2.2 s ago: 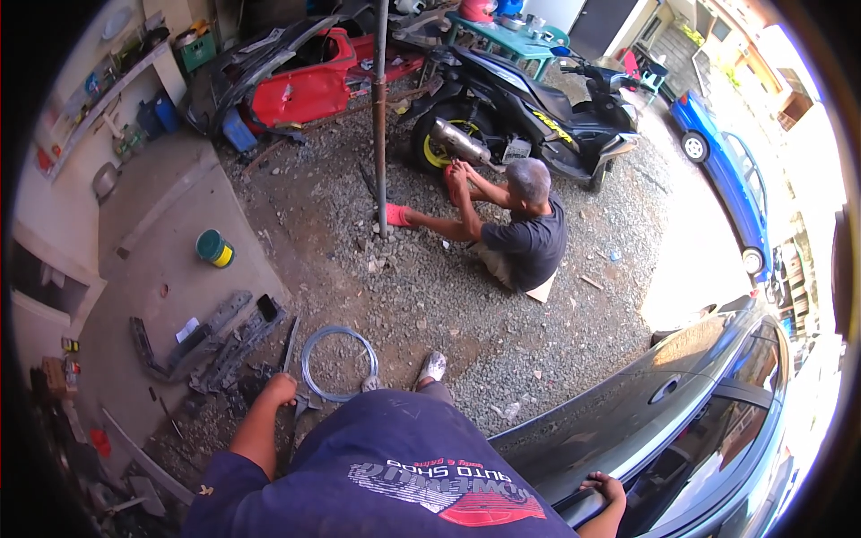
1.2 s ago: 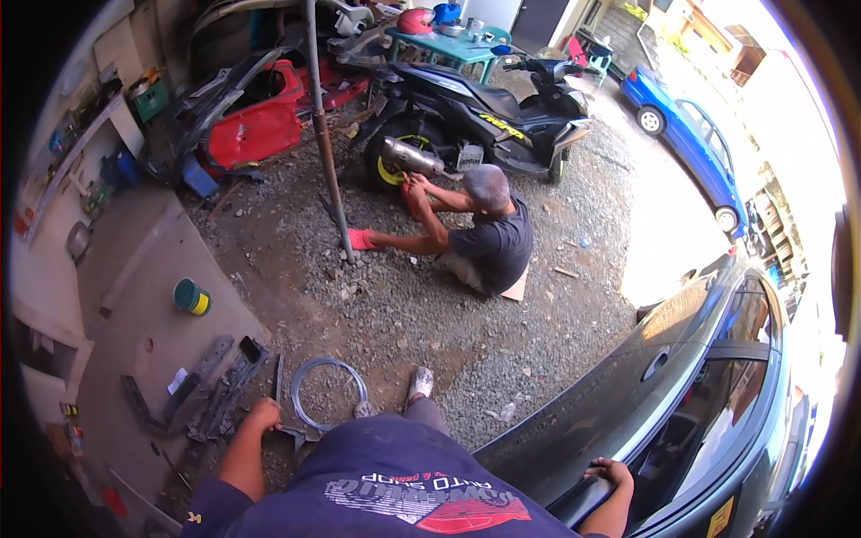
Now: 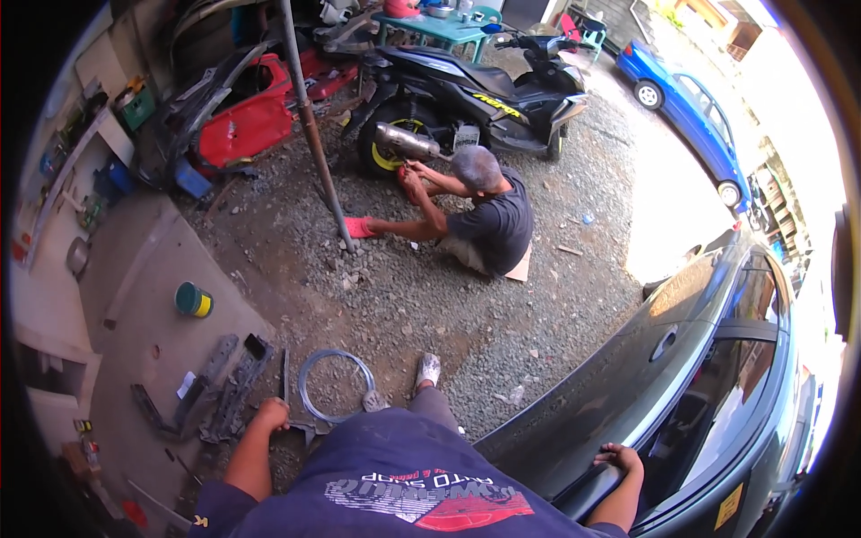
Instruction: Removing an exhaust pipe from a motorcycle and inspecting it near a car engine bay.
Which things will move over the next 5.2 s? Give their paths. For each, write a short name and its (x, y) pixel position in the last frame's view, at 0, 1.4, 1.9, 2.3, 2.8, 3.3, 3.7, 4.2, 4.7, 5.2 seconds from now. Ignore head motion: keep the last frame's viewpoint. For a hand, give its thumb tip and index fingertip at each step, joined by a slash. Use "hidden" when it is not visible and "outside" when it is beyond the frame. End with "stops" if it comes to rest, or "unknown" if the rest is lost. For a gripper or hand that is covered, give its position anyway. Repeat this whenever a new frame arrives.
left hand: (286, 407)/(289, 409) (279, 414)/(281, 415) (279, 416)/(282, 419) (277, 407)/(279, 408) (276, 409)/(277, 408) (278, 413)/(281, 414) (276, 417)/(279, 417) (280, 422)/(282, 425) stops

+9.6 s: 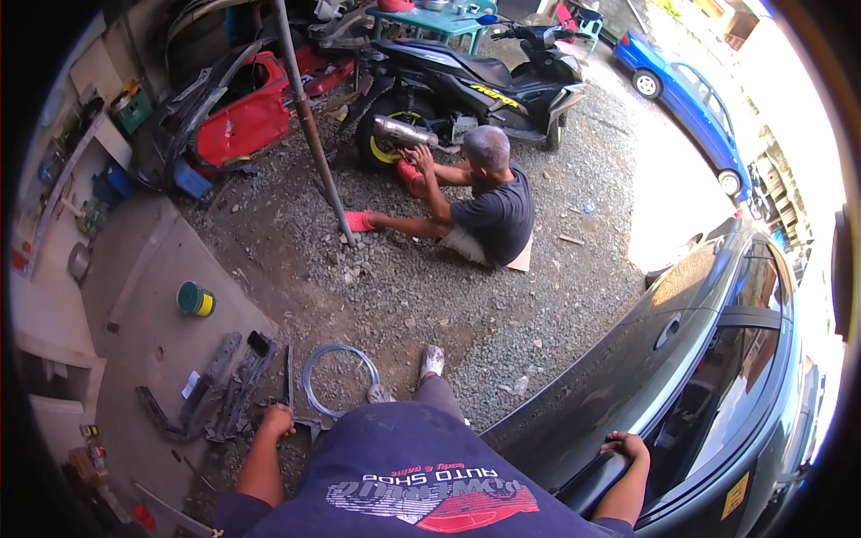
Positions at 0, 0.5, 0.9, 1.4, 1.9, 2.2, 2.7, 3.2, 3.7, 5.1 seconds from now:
left hand: (290, 412)/(293, 414) (288, 412)/(291, 414) (287, 412)/(291, 414) (287, 413)/(291, 412) (287, 411)/(290, 412) (288, 413)/(290, 413) (288, 407)/(292, 407) (295, 337)/(304, 340) (321, 232)/(325, 236) (360, 109)/(352, 129)
right hand: (614, 432)/(607, 439) (615, 431)/(607, 437) (615, 431)/(607, 438) (615, 432)/(607, 438) (615, 432)/(607, 437) (615, 433)/(607, 439) (617, 433)/(609, 438) (599, 424)/(597, 432) (503, 266)/(507, 269) (428, 160)/(428, 167)

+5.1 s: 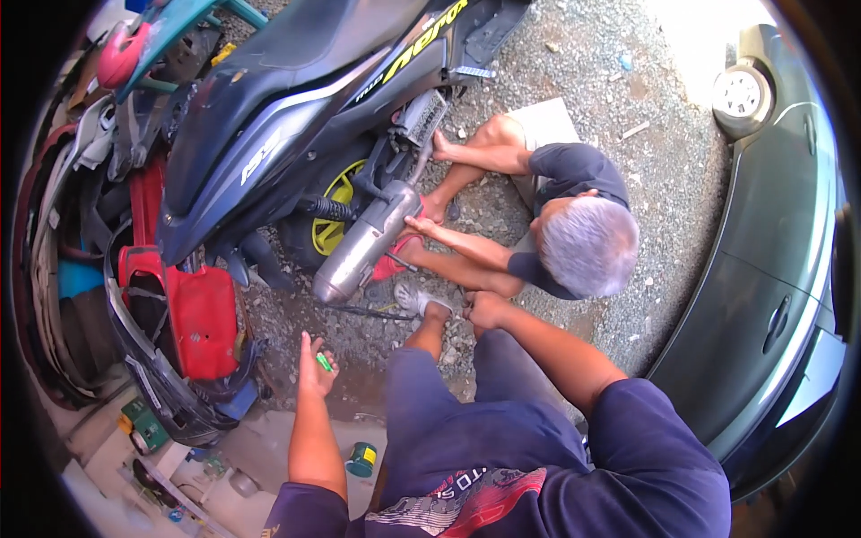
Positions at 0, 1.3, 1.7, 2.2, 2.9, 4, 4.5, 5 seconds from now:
left hand: (302, 333)/(322, 338) (306, 284)/(333, 289) stops
right hand: (464, 315)/(468, 309) (410, 270)/(412, 268) (402, 273)/(404, 274) (401, 272)/(403, 272) (403, 275)/(409, 273) (399, 270)/(401, 272) (396, 275)/(404, 270) (393, 265)/(403, 261)

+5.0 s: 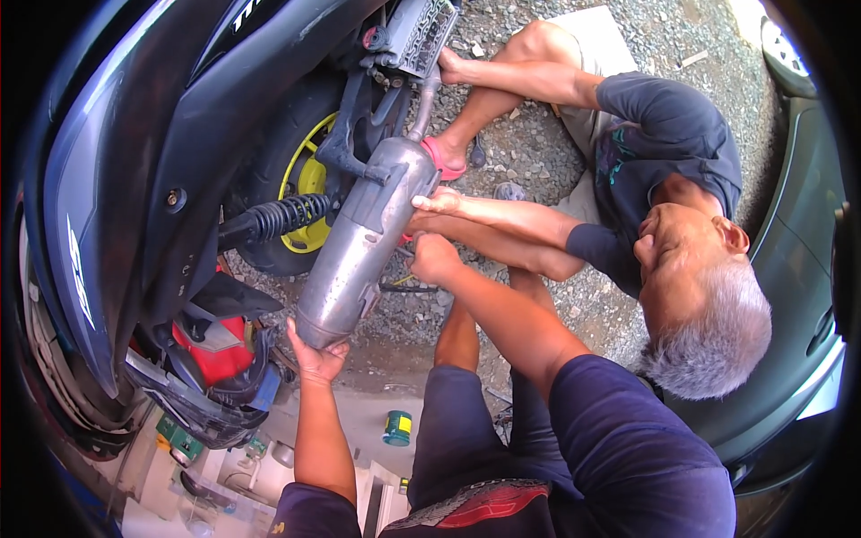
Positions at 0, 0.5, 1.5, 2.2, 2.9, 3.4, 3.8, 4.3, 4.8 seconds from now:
black-handled wrench: hidden hidden hidden hidden (421, 261) (412, 266) (422, 241) (480, 185) (436, 164)
right hand: (406, 259)/(419, 247) (403, 264)/(413, 257) (400, 257)/(408, 244) (395, 249)/(390, 251) (385, 240)/(380, 251) (407, 265)/(407, 272) (428, 243)/(432, 243) (449, 136)/(453, 152) (407, 117)/(412, 131)

